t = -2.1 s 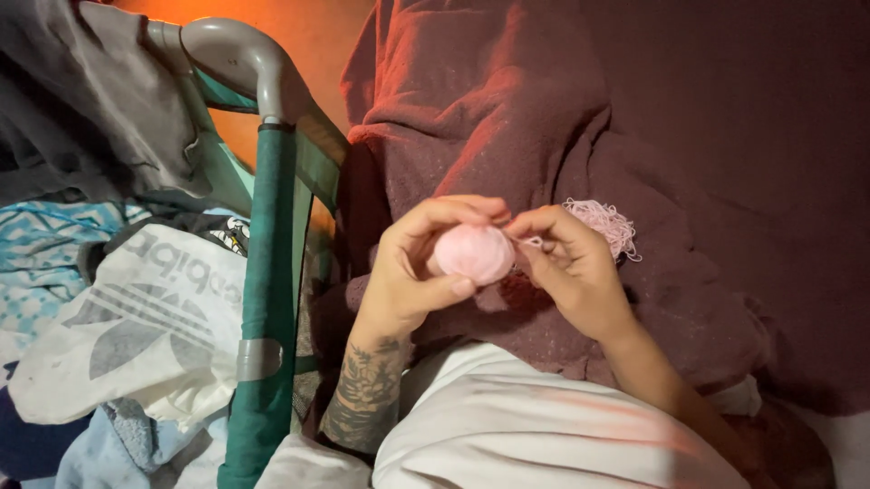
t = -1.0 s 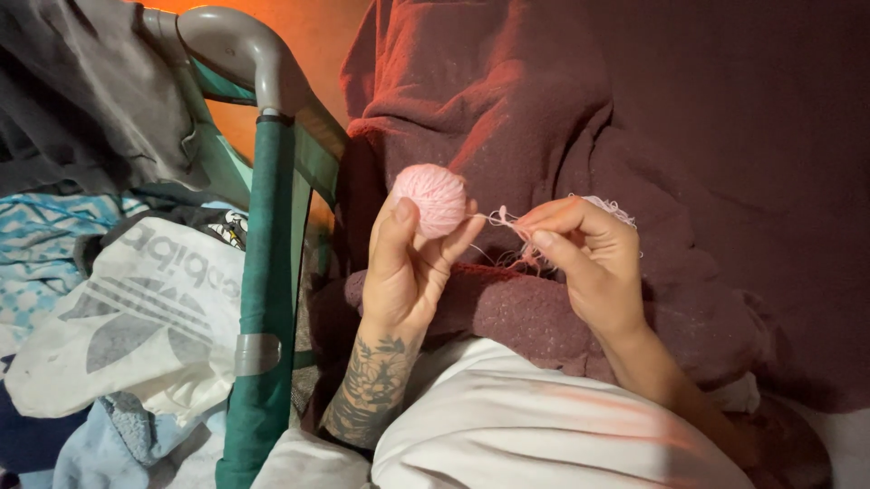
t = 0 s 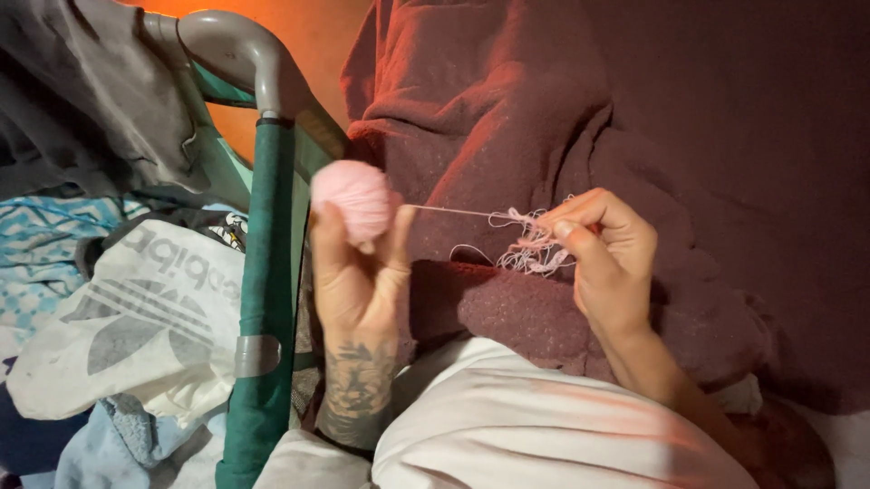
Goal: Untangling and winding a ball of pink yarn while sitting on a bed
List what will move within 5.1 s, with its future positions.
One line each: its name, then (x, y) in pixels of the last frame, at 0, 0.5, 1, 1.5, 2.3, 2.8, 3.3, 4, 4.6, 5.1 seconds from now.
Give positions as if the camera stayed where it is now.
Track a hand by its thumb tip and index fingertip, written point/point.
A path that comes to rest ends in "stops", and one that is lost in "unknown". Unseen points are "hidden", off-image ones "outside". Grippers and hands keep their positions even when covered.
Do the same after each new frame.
small pink yarn ball: (351, 201) (262, 213) (409, 256) (468, 265) (472, 281) (482, 297) (466, 282) (478, 289) (482, 297) (461, 281)
left hand: (325, 207)/(349, 192) (233, 244)/(272, 184) (387, 265)/(438, 242) (513, 251)/(517, 241) (514, 256)/(517, 255) (515, 267)/(513, 262) (497, 250)/(491, 257) (513, 262)/(499, 275) (511, 279)/(505, 290) (503, 262)/(497, 278)
right hand: (555, 224)/(562, 238) (576, 197)/(569, 200) (566, 208)/(554, 203) (556, 231)/(540, 226) (539, 270)/(551, 219) (550, 295)/(557, 234) (519, 257)/(539, 253) (548, 256)/(534, 250) (556, 252)/(542, 251) (544, 266)/(546, 252)

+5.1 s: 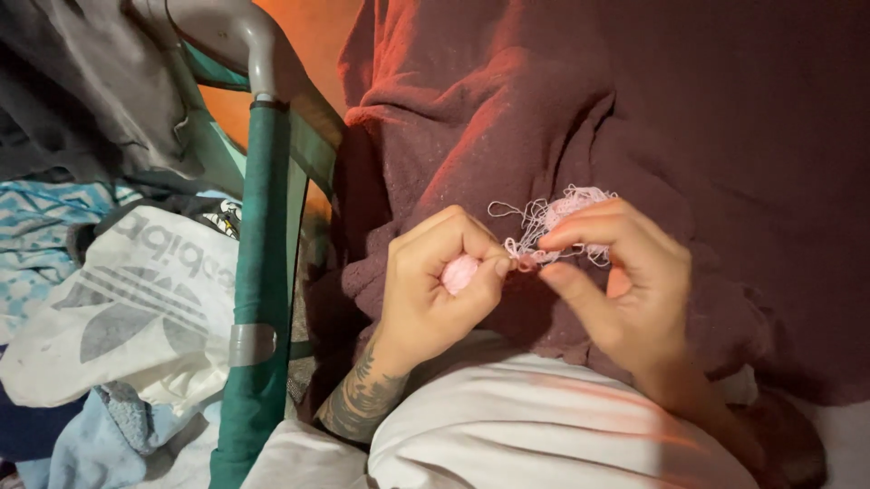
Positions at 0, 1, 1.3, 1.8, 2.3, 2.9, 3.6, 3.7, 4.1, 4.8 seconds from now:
small pink yarn ball: (461, 274) (467, 281) (445, 313) (437, 318) (436, 310) (445, 313) (470, 330) (468, 327) (464, 320) (438, 309)
left hand: (504, 256)/(498, 272) (513, 267)/(501, 277) (466, 347)/(472, 349) (475, 291)/(451, 314) (464, 281)/(445, 303) (458, 280)/(452, 300) (512, 316)/(488, 336) (511, 311)/(487, 332) (481, 271)/(473, 299) (442, 251)/(433, 279)
right hand: (546, 259)/(548, 245) (662, 252)/(652, 292) (665, 242)/(643, 284) (710, 254)/(679, 297) (655, 358)/(621, 365) (521, 271)/(511, 267) (572, 264)/(566, 269) (572, 261)/(568, 268) (573, 283)/(583, 278) (573, 278)/(584, 229)

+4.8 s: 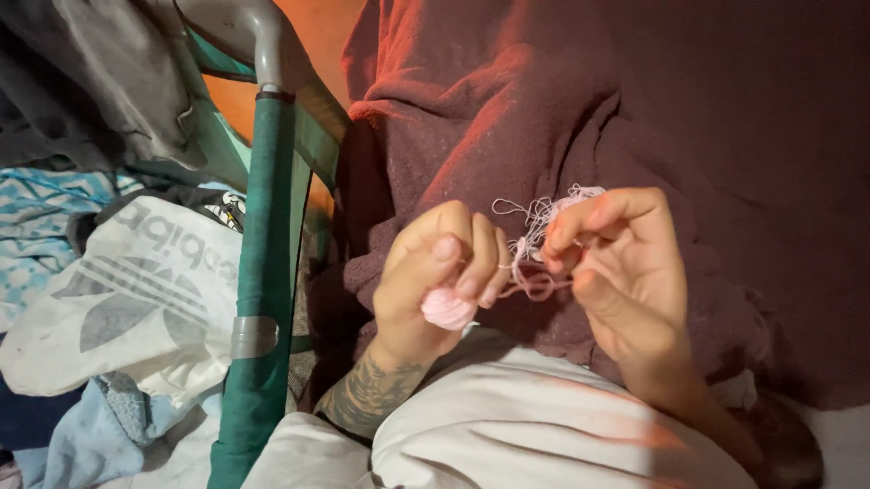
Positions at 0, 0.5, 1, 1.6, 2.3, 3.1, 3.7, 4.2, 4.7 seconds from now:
small pink yarn ball: (449, 306) (454, 310) (440, 312) (467, 327) (394, 324) (372, 304) (391, 272) (403, 350) (425, 302)
left hand: (455, 247)/(443, 275) (465, 259)/(453, 282) (438, 264)/(446, 300) (402, 309)/(594, 263) (362, 234)/(375, 315) (334, 215)/(346, 292) (358, 194)/(373, 255) (435, 274)/(425, 329) outside/(485, 477)
right hand: (585, 277)/(596, 228) (527, 277)/(535, 280) (603, 271)/(590, 295) (687, 235)/(665, 286) (661, 281)/(642, 316) (669, 189)/(653, 244) (761, 195)/(717, 216) (768, 350)/(745, 377) unknown

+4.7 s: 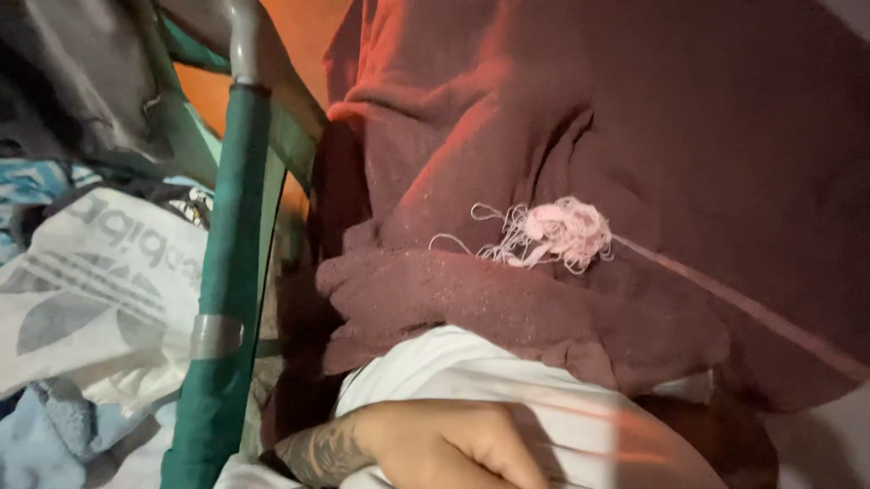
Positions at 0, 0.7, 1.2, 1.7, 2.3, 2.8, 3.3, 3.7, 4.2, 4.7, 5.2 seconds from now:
small pink yarn ball: (408, 294) (434, 236) (393, 228) (445, 239) (443, 218) (441, 204) (469, 245) (491, 213) (447, 177) (456, 221) hidden
left hand: outside/(471, 473) (438, 146)/(432, 216) (375, 146)/(389, 204) (466, 181)/(447, 211) (522, 219)/(508, 217) (430, 160)/(424, 156) (476, 209)/(466, 173) (526, 227)/(496, 170) (426, 162)/(410, 148) (475, 251)/(473, 193) (397, 185)/(391, 174)

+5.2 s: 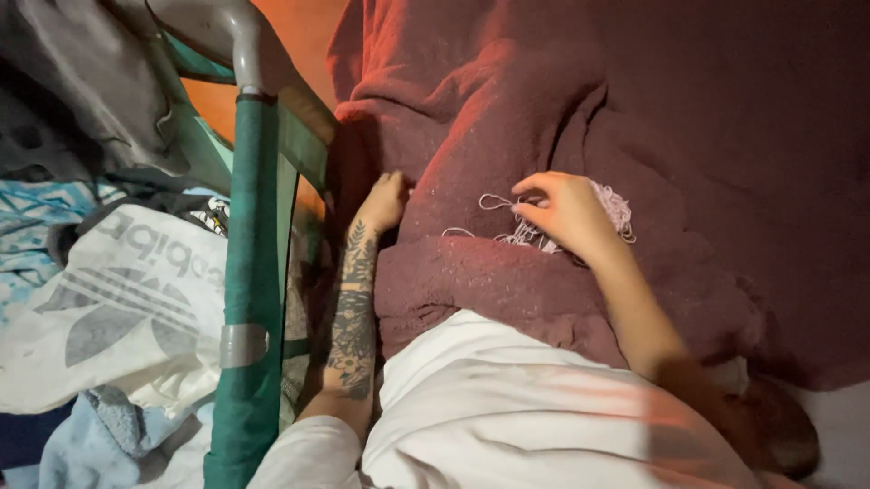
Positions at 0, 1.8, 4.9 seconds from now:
left hand: (412, 192)/(405, 182) (145, 234)/(14, 174) (420, 157)/(398, 147)
right hand: (519, 211)/(515, 190) (859, 118)/outside unknown

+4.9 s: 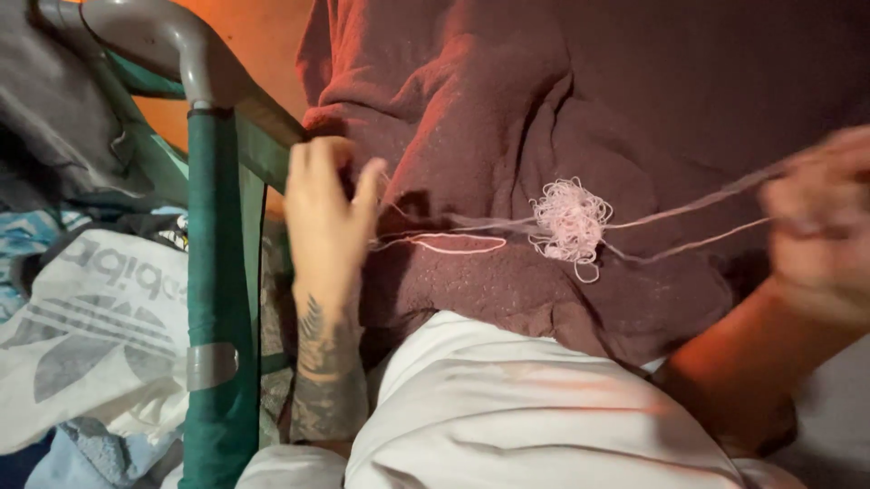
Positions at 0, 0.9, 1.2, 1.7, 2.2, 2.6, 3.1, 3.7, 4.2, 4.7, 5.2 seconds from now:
tangled clump of pink yarn: (571, 221) (592, 220) (590, 223) (587, 230) (583, 240) stops
left hand: (380, 164)/(357, 155) (174, 183)/(247, 200) (285, 147)/(303, 155) (510, 236)/(506, 235) (291, 155)/(293, 160) (508, 235)/(494, 249) (295, 153)/(295, 132) (281, 173)/(316, 222) (453, 205)/(462, 212) (223, 171)/(287, 197) (437, 199)/(444, 211)

